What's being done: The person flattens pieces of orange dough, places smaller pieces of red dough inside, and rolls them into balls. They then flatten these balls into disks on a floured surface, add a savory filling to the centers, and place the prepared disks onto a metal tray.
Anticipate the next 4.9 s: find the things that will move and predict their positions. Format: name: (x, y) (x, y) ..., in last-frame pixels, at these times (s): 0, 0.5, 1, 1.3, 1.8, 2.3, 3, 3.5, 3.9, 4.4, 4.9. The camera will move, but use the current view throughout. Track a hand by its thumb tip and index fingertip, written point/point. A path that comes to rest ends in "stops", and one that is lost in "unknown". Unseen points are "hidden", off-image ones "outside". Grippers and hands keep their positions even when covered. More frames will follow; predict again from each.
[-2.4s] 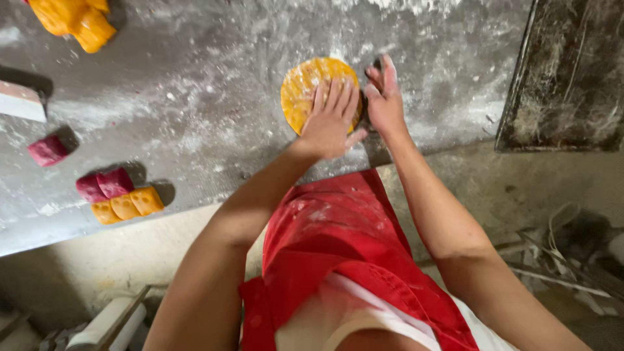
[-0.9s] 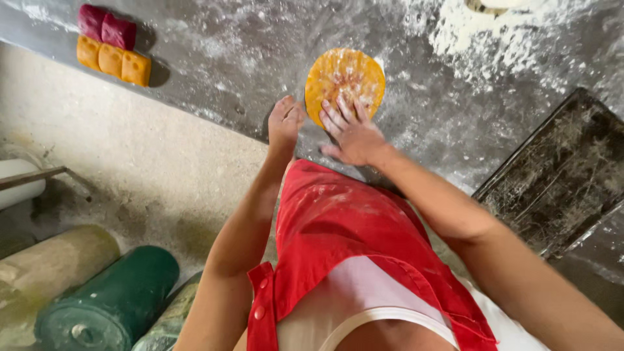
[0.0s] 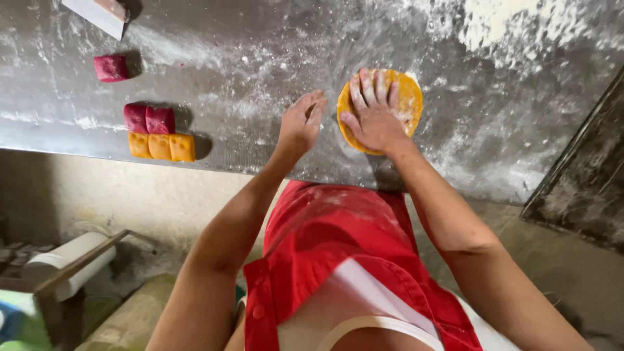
large orange dough disk: (379, 111) (378, 111) (381, 110) (378, 112) (368, 109) (368, 110) (365, 109) stops
left hand: (321, 102)/(319, 91) (399, 133)/(410, 93) (373, 81)/(380, 62) (376, 87)/(377, 76) (373, 141)/(386, 106) (378, 118)/(397, 85) (330, 122)/(332, 103) (374, 162)/(397, 129) (384, 143)/(401, 105) (294, 95)/(293, 64) (315, 108)/(313, 81)
right hand: (340, 114)/(354, 74) (436, 90)/(440, 73) (416, 137)/(415, 134) (394, 141)/(400, 150) (418, 120)/(417, 113) (413, 135)/(416, 126) (418, 126)/(423, 117) (404, 135)/(420, 114) (408, 125)/(423, 101) (340, 110)/(367, 72) (343, 115)/(361, 83)

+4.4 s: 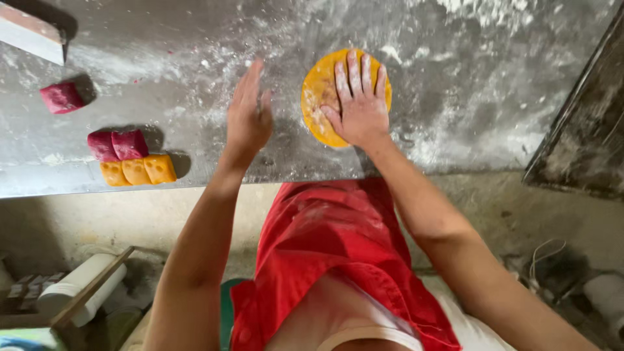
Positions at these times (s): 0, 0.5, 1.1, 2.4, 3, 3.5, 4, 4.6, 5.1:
large orange dough disk: (346, 98) (344, 97) (347, 93) (603, 154) (604, 145) (616, 145) outside outside outside
left hand: (269, 95)/(260, 62) (294, 104)/(286, 76) (317, 93)/(314, 81) (616, 116)/outside (619, 119)/outside (606, 142)/(608, 121) (610, 211)/outside outside outside
right hand: (321, 102)/(343, 56) (326, 106)/(339, 68) (371, 92)/(377, 81) outside (618, 162)/outside outside outside outside outside

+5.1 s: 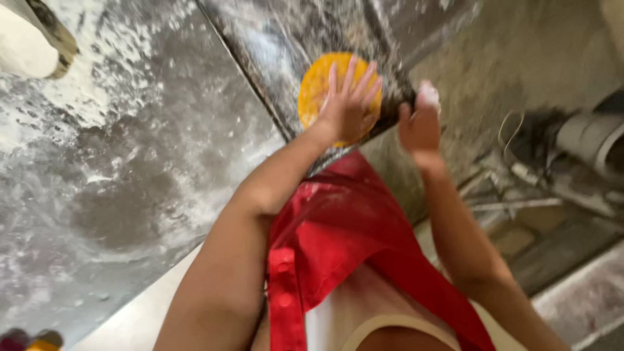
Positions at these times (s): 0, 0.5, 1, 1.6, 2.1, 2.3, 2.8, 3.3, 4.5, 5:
large orange dough disk: (339, 98) (346, 104) (344, 107) (335, 97) (337, 99) (344, 105) (343, 107) (327, 116) (303, 118) (303, 118)
left hand: (374, 122)/(379, 80) (282, 122)/(270, 92) (303, 146)/(294, 135) (348, 136)/(346, 95) (357, 113)/(344, 73) (363, 114)/(358, 76) (266, 153)/(253, 142) (304, 256)/(303, 257) (127, 281)/(122, 276) (71, 332)/(41, 327)
right hand: (408, 106)/(423, 85) (339, 123)/(342, 78) (315, 120)/(307, 75) (344, 47)/(332, 31) (370, 51)/(354, 39) (381, 62)/(367, 47) (323, 121)/(309, 88) (305, 132)/(291, 96) outside (85, 180)/(55, 159)

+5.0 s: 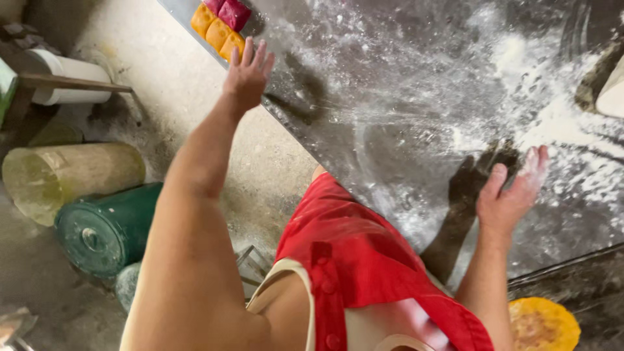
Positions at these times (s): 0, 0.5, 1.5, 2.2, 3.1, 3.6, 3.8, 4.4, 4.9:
small orange dough piece: (233, 47) (230, 42) (286, 74) (424, 163) (423, 166) (422, 168) (421, 176) (430, 166) (384, 187)
left hand: (260, 80)/(270, 52) (229, 44)/(239, 32) (287, 89)/(292, 59) (403, 174)/(436, 161) (368, 144)/(379, 131) (423, 165)/(422, 151) (418, 175)/(424, 166) (442, 189)/(446, 165) (393, 201)/(397, 178)
right hand: (501, 167)/(533, 151) (414, 171)/(436, 150) (487, 112)/(545, 105) (504, 156)/(568, 162) (416, 112)/(449, 97) (451, 150)/(468, 130) (435, 182)/(444, 160) (461, 173)/(466, 160) (607, 100)/outside

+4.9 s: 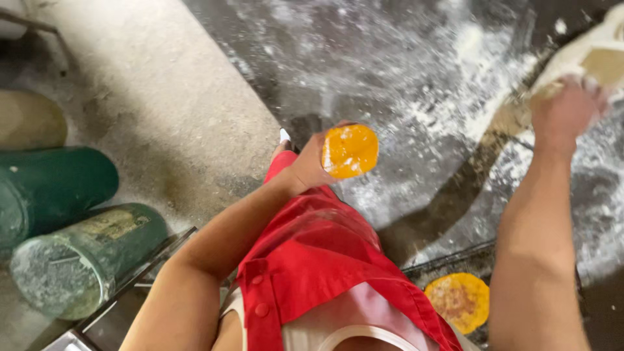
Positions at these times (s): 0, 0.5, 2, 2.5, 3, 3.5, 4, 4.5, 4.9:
small orange dough piece: (350, 151) (294, 102) (323, 71) (358, 119) (340, 97) (335, 48) (389, 110) (408, 163) (386, 147)
red dough piece: hidden hidden (328, 67) (362, 123) (345, 99) (336, 52) (395, 109) (409, 166) (383, 149)
left hand: (358, 166)/(364, 142) (297, 123)/(304, 89) (335, 111)/(345, 51) (360, 145)/(369, 90) (345, 129)/(365, 58) (323, 101)/(359, 35) (372, 146)/(416, 58) (411, 185)/(439, 150) (395, 160)/(405, 135)
right hand: (539, 100)/(555, 87) outside (328, 82)/(328, 58) (362, 129)/(368, 111) (351, 98)/(370, 48) (338, 51)/(356, 17) (406, 133)/(426, 115) (414, 180)/(436, 158) (453, 160)/(467, 138)

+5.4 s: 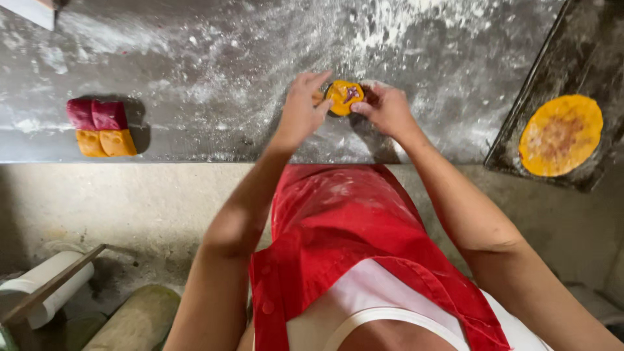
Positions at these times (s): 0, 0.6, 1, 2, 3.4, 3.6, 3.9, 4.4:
small orange dough piece: (344, 98) (345, 95) (354, 73) (377, 14) (371, 52) (377, 50) (364, 43) (369, 55)
left hand: (332, 111)/(330, 81) (330, 109)/(340, 92) (298, 93)/(302, 79) (390, 57)/(404, 10) (375, 42)/(348, 2) (383, 55)/(355, 15) (331, 85)/(317, 55) (306, 76)/(288, 44)
right hand: (355, 109)/(358, 95) (352, 117)/(351, 93) (322, 65)/(342, 31) (521, 58)/(561, 22) (405, 63)/(404, 35) (401, 63)/(408, 37) (374, 5)/outside (332, 13)/outside

